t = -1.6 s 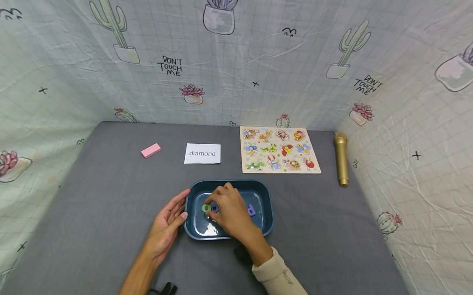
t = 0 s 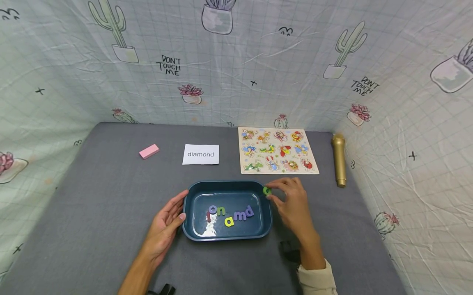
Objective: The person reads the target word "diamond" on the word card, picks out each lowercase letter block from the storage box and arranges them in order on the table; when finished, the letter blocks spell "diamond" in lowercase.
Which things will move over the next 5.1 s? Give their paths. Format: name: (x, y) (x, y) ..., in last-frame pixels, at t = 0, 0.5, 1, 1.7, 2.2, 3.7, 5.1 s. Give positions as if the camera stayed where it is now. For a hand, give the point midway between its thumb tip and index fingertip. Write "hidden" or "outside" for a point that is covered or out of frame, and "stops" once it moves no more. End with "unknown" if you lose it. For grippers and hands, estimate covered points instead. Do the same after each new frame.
green letter d block: (267, 191) (278, 194) (279, 200) stops
right hand: (266, 192) (277, 195) (278, 201) (280, 203) (281, 196) (208, 215) (204, 215)

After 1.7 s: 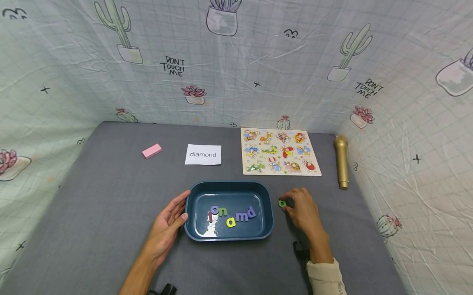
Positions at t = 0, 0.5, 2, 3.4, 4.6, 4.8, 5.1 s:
red letter i block: (210, 216) (210, 216) (210, 216) (209, 214) (250, 192) (259, 190) (271, 191)
right hand: (282, 204) (283, 197) (210, 216) (206, 216) (248, 195) (256, 193) (269, 192)

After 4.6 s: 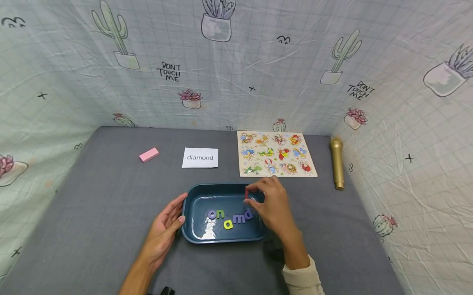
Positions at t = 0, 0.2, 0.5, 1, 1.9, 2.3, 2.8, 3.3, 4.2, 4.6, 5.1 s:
red letter i block: (247, 193) (255, 192) (267, 192) (282, 195) (287, 202) stops
right hand: (244, 197) (253, 194) (266, 193) (281, 197) (288, 204) (286, 204) (286, 204) (286, 197) (250, 201) (227, 210) (221, 217)

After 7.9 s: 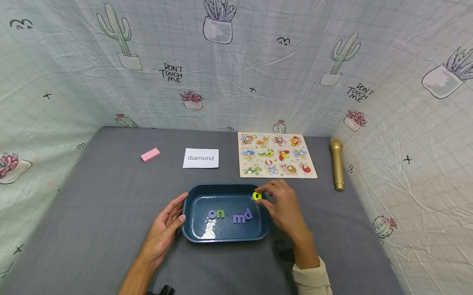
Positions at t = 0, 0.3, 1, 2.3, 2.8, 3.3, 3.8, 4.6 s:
yellow letter a block: (257, 196) (266, 194) (288, 197) (296, 202) stops
right hand: (256, 199) (265, 197) (287, 198) (295, 205) (294, 204) (293, 197) (275, 197) (238, 212)

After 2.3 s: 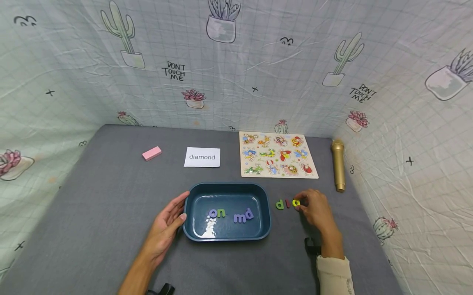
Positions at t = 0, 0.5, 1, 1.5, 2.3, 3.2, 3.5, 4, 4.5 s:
purple letter m block: (239, 218) (239, 218) (239, 218) (239, 218) (239, 218) (239, 219) (239, 219) (240, 212) (253, 199)
right hand: (295, 205) (294, 204) (294, 197) (275, 197) (239, 211) (237, 219) (236, 219) (237, 214) (251, 201)

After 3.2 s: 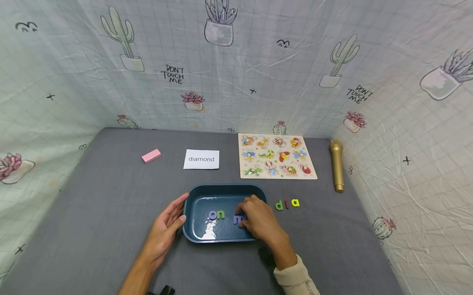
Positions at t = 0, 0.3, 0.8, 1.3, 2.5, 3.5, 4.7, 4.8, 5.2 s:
purple letter m block: (238, 220) (238, 220) (239, 213) (252, 200) (292, 191) (309, 198) (306, 203) stops
right hand: (236, 220) (236, 220) (236, 215) (250, 202) (291, 192) (309, 200) (305, 206) (305, 206) (305, 201)

